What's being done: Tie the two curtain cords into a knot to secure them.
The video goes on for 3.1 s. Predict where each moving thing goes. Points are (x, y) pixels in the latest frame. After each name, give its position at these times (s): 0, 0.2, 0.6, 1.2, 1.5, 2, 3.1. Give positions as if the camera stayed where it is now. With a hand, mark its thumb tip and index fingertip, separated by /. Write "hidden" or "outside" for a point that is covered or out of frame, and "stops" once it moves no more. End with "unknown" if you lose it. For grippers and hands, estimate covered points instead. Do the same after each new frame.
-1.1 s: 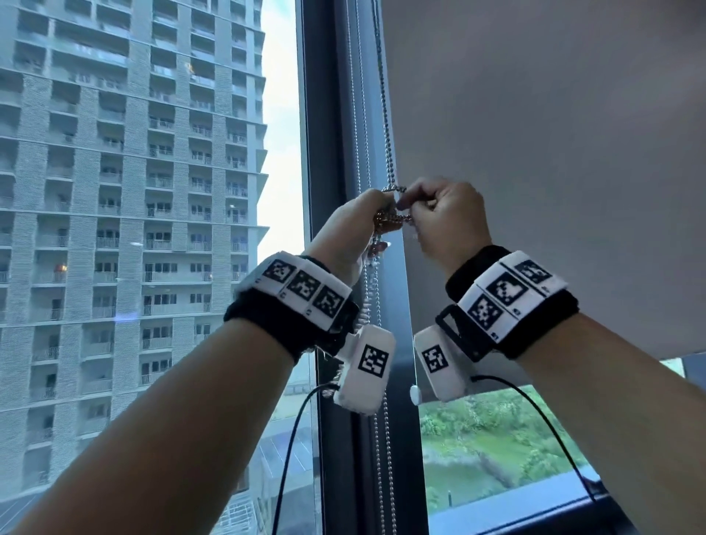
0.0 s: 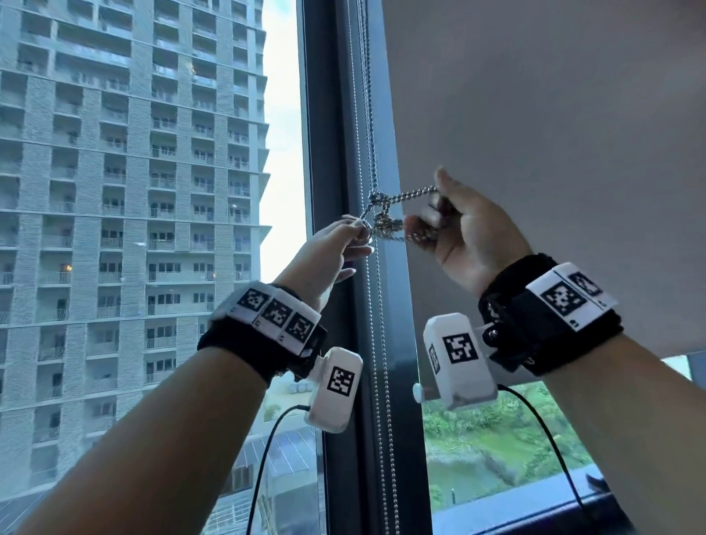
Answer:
metal bead curtain cords: (383, 221) (377, 225) (393, 240) (394, 273) (395, 265) (392, 270) (409, 269)
left hand: (359, 224)/(371, 233) (354, 229)/(361, 238) (380, 229)/(378, 234) (412, 217)/(410, 245) (424, 220)/(413, 227) (420, 217)/(399, 253) (430, 278)/(399, 254)
right hand: (436, 171)/(441, 201) (430, 223)/(426, 251) (399, 296)/(412, 332) (388, 324)/(387, 363) (385, 329)/(384, 369) (388, 333)/(397, 372) (401, 341)/(387, 340)

